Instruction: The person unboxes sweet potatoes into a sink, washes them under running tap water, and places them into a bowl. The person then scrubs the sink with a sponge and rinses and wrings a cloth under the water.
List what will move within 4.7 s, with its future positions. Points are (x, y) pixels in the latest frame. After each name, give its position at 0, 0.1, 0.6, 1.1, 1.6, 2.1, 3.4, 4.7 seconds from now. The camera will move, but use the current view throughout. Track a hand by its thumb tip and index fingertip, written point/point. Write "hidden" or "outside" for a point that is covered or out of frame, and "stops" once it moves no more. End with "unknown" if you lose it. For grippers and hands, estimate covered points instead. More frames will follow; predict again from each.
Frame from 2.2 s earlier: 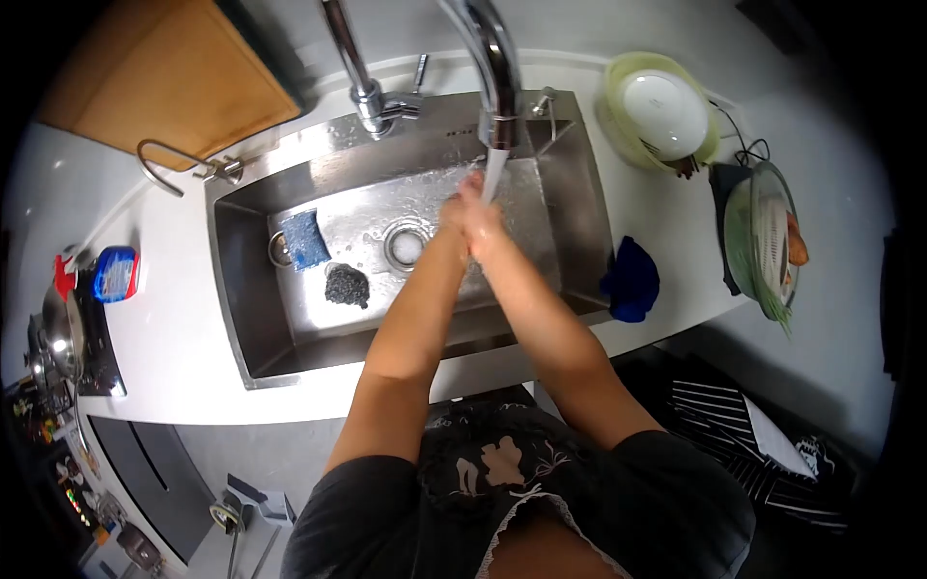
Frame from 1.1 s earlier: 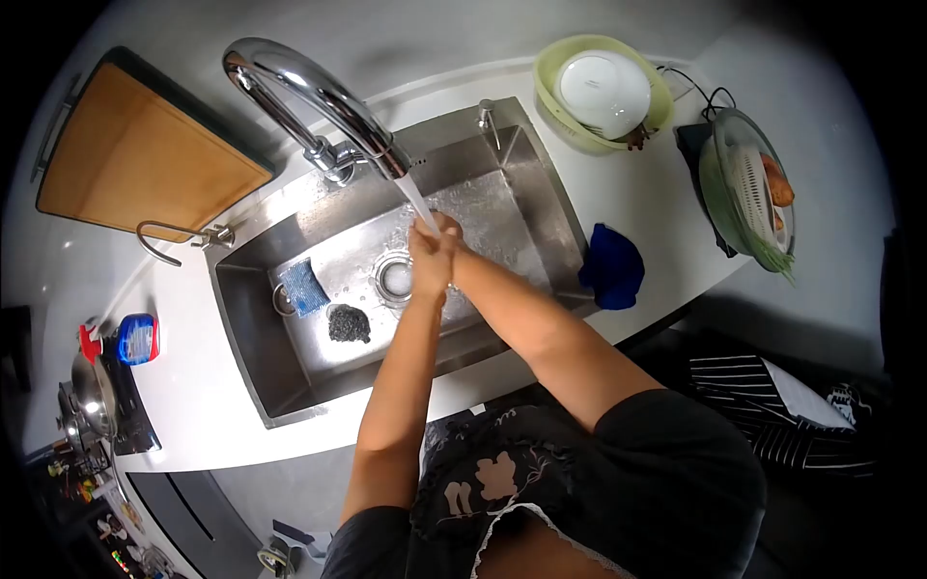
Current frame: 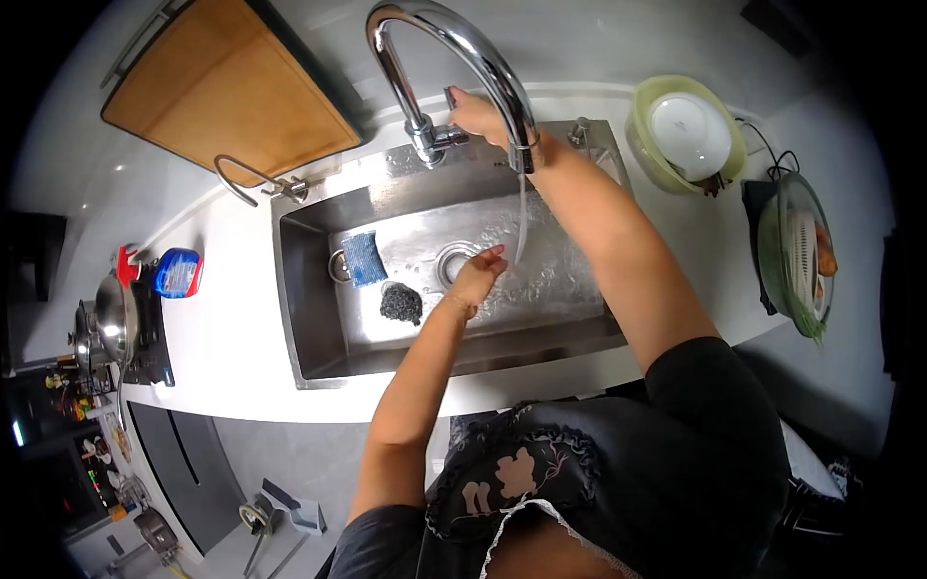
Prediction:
blue cloth: (676, 303) (678, 303) (688, 303) (593, 137) (458, 130) (365, 169) (556, 129) (685, 235)
left hand: (505, 263)/(502, 250) (500, 263)/(499, 246) (484, 302)/(481, 277) (442, 333)/(442, 310) (407, 368)/(406, 347) (371, 360)/(371, 341) (428, 343)/(434, 326) (495, 343)/(500, 326)
right hand: (451, 119)/(454, 97) (457, 128)/(452, 100) (621, 293)/(629, 267) (610, 155)/(621, 123) (468, 166)/(462, 147) (387, 165)/(401, 144) (570, 125)/(551, 106) (678, 239)/(689, 218)

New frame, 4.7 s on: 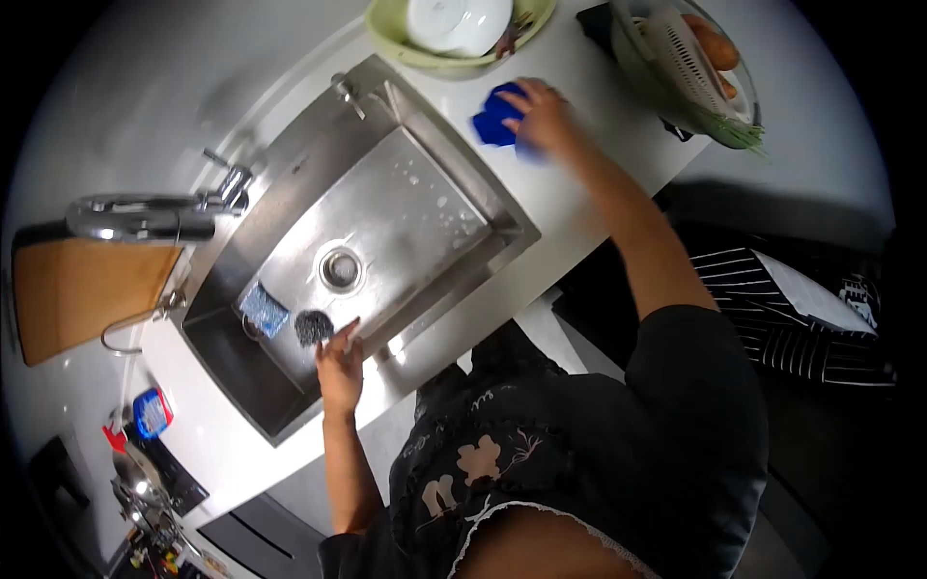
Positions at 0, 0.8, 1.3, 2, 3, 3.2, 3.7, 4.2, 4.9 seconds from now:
blue cloth: (501, 116) (295, 450) (320, 345) (291, 244) (303, 254) (300, 250) (324, 259) (309, 272) (318, 246)
left hand: (356, 344)/(353, 325) (243, 439)/(238, 424) (256, 392)/(242, 369) (257, 167)/(233, 150) (244, 160)/(233, 146) (235, 171)/(230, 156) (206, 276)/(187, 224) (275, 257)/(276, 248) (316, 264)/(313, 251)
right hand: (512, 120)/(513, 90) (302, 465)/(282, 455) (308, 340)/(307, 320) (265, 191)/(272, 206) (272, 211)/(277, 223) (267, 212)/(277, 222) (277, 201)/(278, 204) (280, 262)/(289, 247) (293, 237)/(287, 214)

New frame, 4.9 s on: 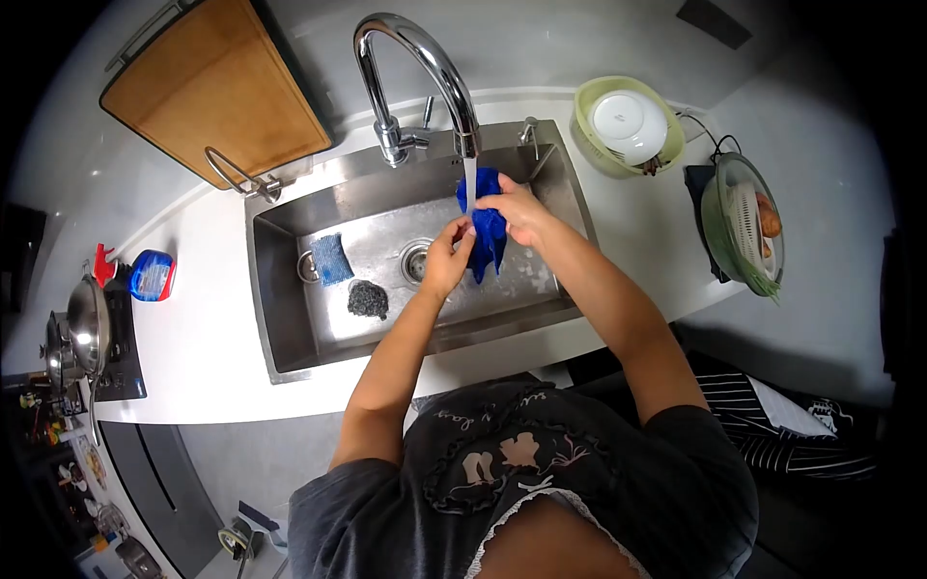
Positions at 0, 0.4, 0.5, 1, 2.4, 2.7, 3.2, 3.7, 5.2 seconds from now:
blue cloth: (485, 221) (484, 216) (489, 220) (469, 227) (478, 243) (474, 236) (471, 240) (470, 229) (474, 236)
left hand: (472, 233)/(472, 224) (465, 223)/(463, 221) (461, 218)/(460, 214) (446, 212)/(457, 212) (467, 222)/(481, 222) (465, 226)/(461, 232) (474, 223)/(470, 224) (445, 221)/(467, 225) (443, 210)/(440, 196)
right hand: (479, 201)/(476, 184) (497, 211)/(483, 188) (510, 216)/(502, 195) (471, 202)/(470, 201) (468, 212)/(482, 203) (474, 212)/(480, 214) (480, 230)/(475, 197) (469, 214)/(467, 204) (469, 215)/(469, 224)

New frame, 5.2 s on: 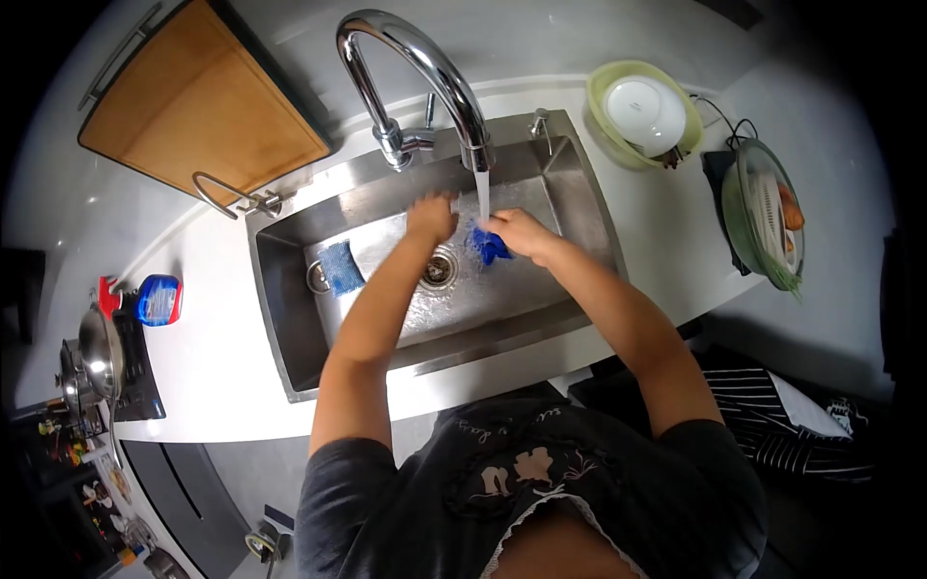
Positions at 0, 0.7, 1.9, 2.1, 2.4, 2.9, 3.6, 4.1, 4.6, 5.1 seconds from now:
blue cloth: (488, 245) (493, 224) (509, 246) (520, 243) (498, 234) (494, 228) (547, 233) (504, 218) (506, 238) (491, 281)
chrome faucet lever: (429, 110) (410, 95) (416, 110) stops
left hand: (454, 216)/(450, 200) (437, 123)/(427, 102) (473, 259)/(492, 201) (493, 247)/(532, 212) (484, 229)/(491, 202) (497, 257)/(490, 243) (513, 225)/(553, 201) (498, 224)/(500, 203) (502, 258)/(496, 221) (473, 275)/(469, 245)
right hand: (482, 223)/(482, 232) (502, 189)/(497, 200) (519, 252)/(495, 243) (509, 263)/(497, 252) (498, 259)/(493, 231) (508, 228)/(497, 211) (524, 264)/(533, 256) (510, 237)/(513, 225) (512, 250)/(511, 222) (491, 289)/(500, 255)

